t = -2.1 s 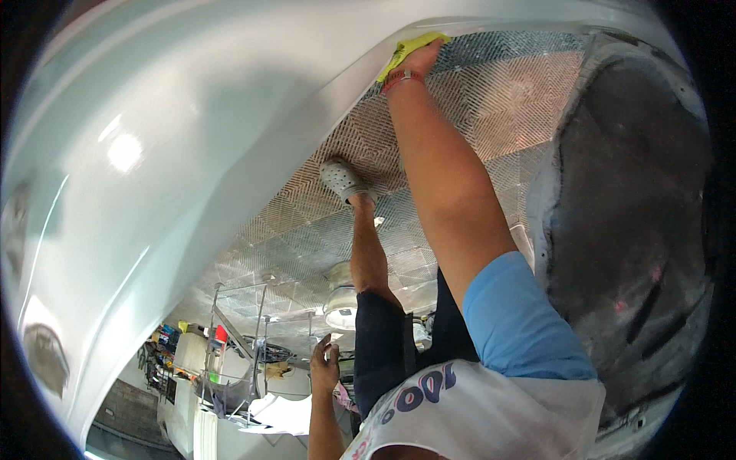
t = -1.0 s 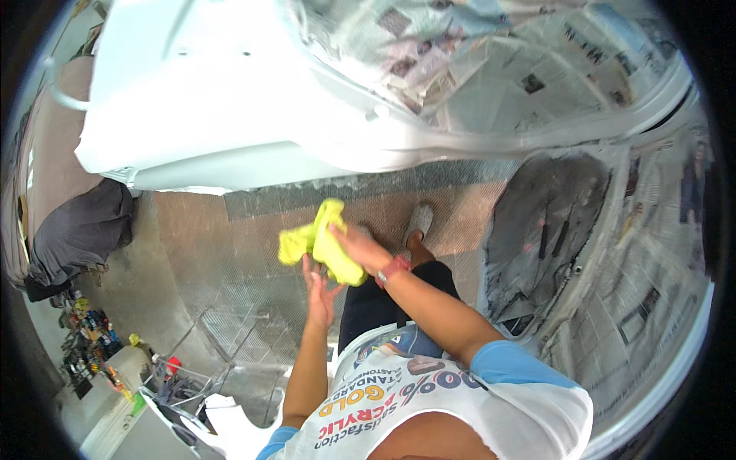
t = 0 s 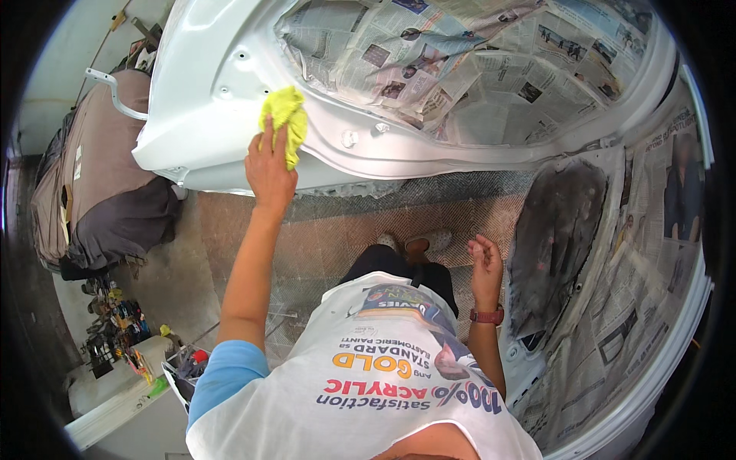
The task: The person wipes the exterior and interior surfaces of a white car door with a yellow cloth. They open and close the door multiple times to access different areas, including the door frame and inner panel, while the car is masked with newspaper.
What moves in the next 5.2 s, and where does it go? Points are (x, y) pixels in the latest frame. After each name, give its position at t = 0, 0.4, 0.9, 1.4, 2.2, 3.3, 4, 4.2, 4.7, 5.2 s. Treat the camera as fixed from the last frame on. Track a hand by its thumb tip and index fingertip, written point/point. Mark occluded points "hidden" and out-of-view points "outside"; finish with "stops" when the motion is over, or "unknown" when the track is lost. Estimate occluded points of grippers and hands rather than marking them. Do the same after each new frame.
yellow cloth: (285, 121) (321, 143) (362, 181) (369, 248) (363, 264) hidden outside (557, 459) (481, 458) (439, 383)
left hand: (284, 169)/(287, 129) (329, 171)/(313, 137) (353, 176)/(355, 170) (315, 241)/(316, 226) (350, 293)/(354, 234) unknown
right hand: (476, 245)/(475, 236) (470, 208)/(467, 198) (464, 222)/(463, 210) (395, 232)/(403, 224) (396, 232)/(378, 207) outside outside (554, 439)/(576, 457) (476, 456)/outside (441, 390)/(451, 391)

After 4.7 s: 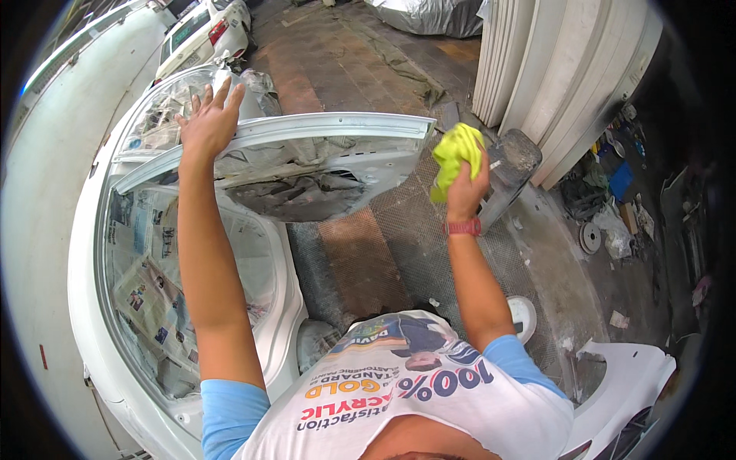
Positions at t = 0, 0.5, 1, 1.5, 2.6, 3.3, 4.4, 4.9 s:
yellow cloth: (457, 158) (453, 245) (481, 348) (480, 325) (472, 334) (476, 326) (467, 306) (453, 310)
left hand: (239, 91)/(223, 79) (234, 88)/(219, 79) (344, 174)/(328, 143) (357, 182)/(343, 151) (363, 184)/(344, 146) (348, 187)/(328, 149) (280, 189)/(253, 154) (301, 185)/(265, 140)
right hand: (460, 165)/(471, 138) (460, 239)/(459, 226) (482, 352)/(490, 350) (482, 329)/(490, 325) (473, 331)/(481, 325) (480, 328)/(486, 324) (469, 318)/(475, 311) (456, 314)/(462, 310)

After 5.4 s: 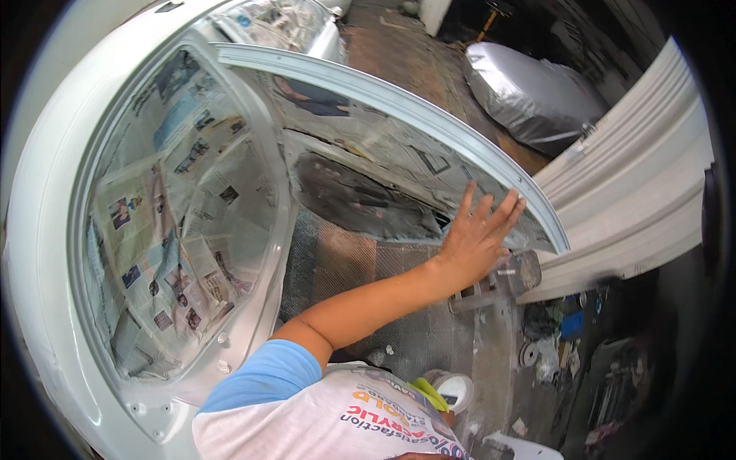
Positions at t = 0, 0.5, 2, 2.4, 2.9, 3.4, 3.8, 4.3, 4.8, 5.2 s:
yellow cloth: (431, 393) (429, 421) (446, 428) (444, 423) (461, 413) (477, 397) (495, 427) (530, 437) (497, 398) (527, 426)
white car door with masked window: (385, 167) (385, 167) (287, 278) (233, 257) (253, 281) stops
left hand: (507, 253)/(525, 200) (500, 252)/(525, 206) (350, 414)/(303, 402) (198, 384)/(179, 378) (267, 383)/(229, 377) (464, 404)/(475, 388) (496, 457)/(514, 441) (532, 406)/(533, 405) (518, 400)/(505, 387) (508, 409)/(511, 385)
right hand: (438, 394)/(440, 394) (435, 422)/(433, 422) (447, 437)/(449, 436) (446, 431)/(448, 430) (461, 416)/(468, 405) (507, 415)/(511, 405) (505, 420)/(487, 417) (555, 449)/(549, 436) (479, 410)/(490, 396) (552, 447)/(541, 455)

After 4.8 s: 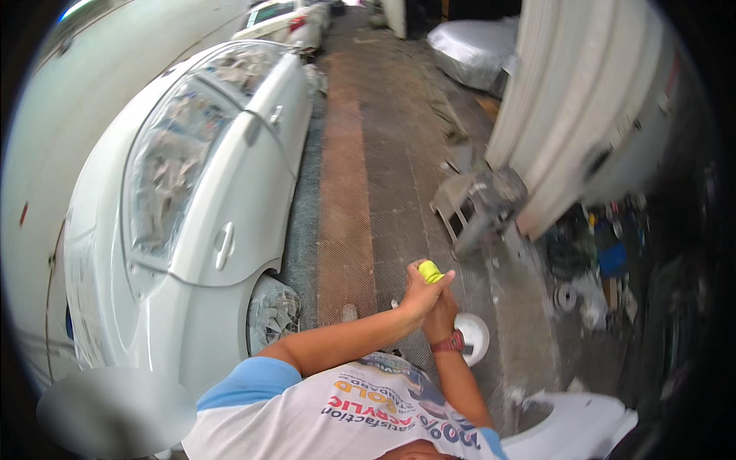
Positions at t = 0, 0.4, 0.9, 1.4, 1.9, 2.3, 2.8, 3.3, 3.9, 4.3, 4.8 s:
yellow cloth: (430, 273) (405, 249) (473, 307) (505, 301) (528, 289) (530, 279) (522, 272) (463, 291) (385, 267) (340, 234) (296, 195)
left hand: (445, 261)/(434, 256) (381, 236)/(373, 203) (476, 298)/(501, 299) (499, 288)/(504, 285) (513, 287)/(518, 278) (513, 281)/(518, 276) (505, 284)/(509, 268) (458, 310)/(459, 294) (364, 237)/(360, 235) (306, 232)/(303, 225) (289, 205)/(311, 202)
right hand: (419, 297)/(429, 277) (439, 266)/(400, 266) (460, 338)/(421, 309) (488, 298)/(495, 293) (523, 292)/(533, 281) (533, 284)/(537, 267) (529, 281)/(538, 265) (472, 296)/(475, 285) (406, 292)/(416, 283) (356, 222)/(362, 211) (296, 176)/(299, 161)

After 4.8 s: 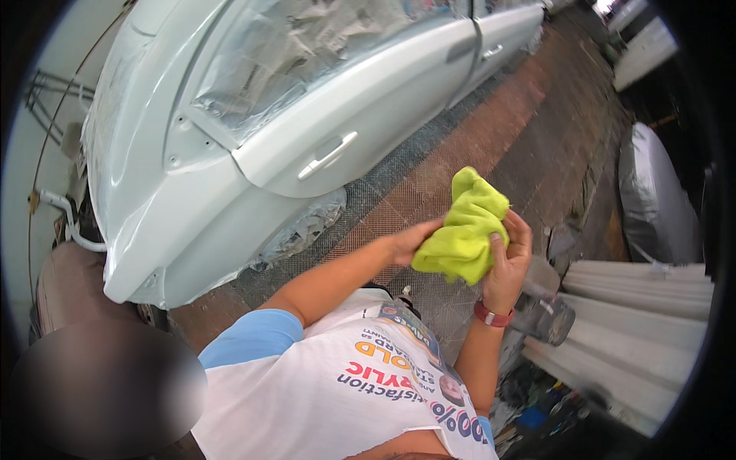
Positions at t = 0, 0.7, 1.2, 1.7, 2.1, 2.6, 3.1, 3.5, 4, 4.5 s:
yellow cloth: (466, 228) (485, 274) (476, 307) (485, 305) (500, 366) (482, 400) (511, 324) (440, 66) (536, 35) outside
white car door with masked window: (339, 92) (339, 92) (340, 74) (402, 114) (480, 141) (512, 134) (528, 133) stops
left hand: (446, 218)/(464, 232) (207, 119)/(192, 115) (181, 108)/(185, 113) (271, 240)/(269, 215) (453, 330)/(481, 308) (565, 315)/(596, 301) (516, 298)/(529, 301) (433, 35)/(459, 38) (548, 52)/(555, 20) outside
right hand: (494, 234)/(509, 212) (510, 266)/(492, 251) (506, 314)/(501, 292) (517, 324)/(512, 298) (519, 388)/(525, 366) (494, 420)/(503, 401) (504, 359)/(521, 331) (637, 188)/(659, 188) (642, 186)/(653, 187) (654, 192)/(658, 192)

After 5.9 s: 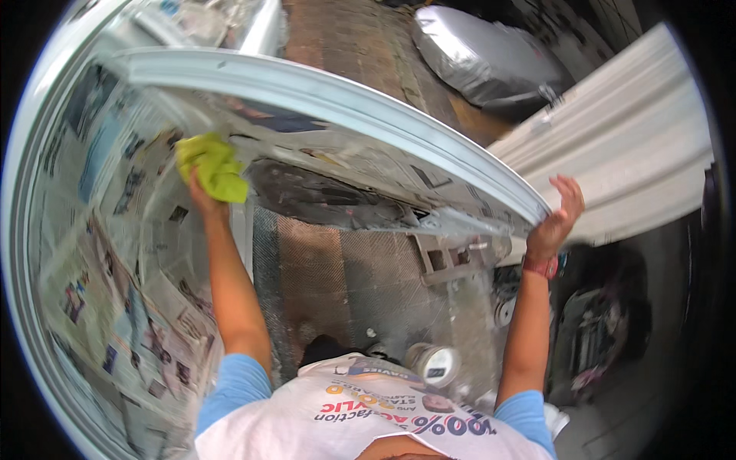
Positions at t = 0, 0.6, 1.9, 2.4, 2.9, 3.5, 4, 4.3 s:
yellow cloth: (212, 167) (389, 170) (539, 250) (493, 305) (516, 287) (512, 296) stops
left hand: (194, 167)/(206, 152) (393, 181)/(417, 122) (518, 129)/(496, 90) (534, 123)/(521, 94) (529, 259)/(534, 232) (520, 264)/(529, 235) (514, 260)/(525, 231) (512, 260)/(525, 230)
right hand: (562, 214)/(553, 179) (567, 233)/(562, 191) (525, 254)/(536, 247) (501, 288)/(520, 267) (525, 269)/(535, 235) (515, 283)/(533, 239) (512, 283)/(540, 252) (506, 284)/(541, 255)

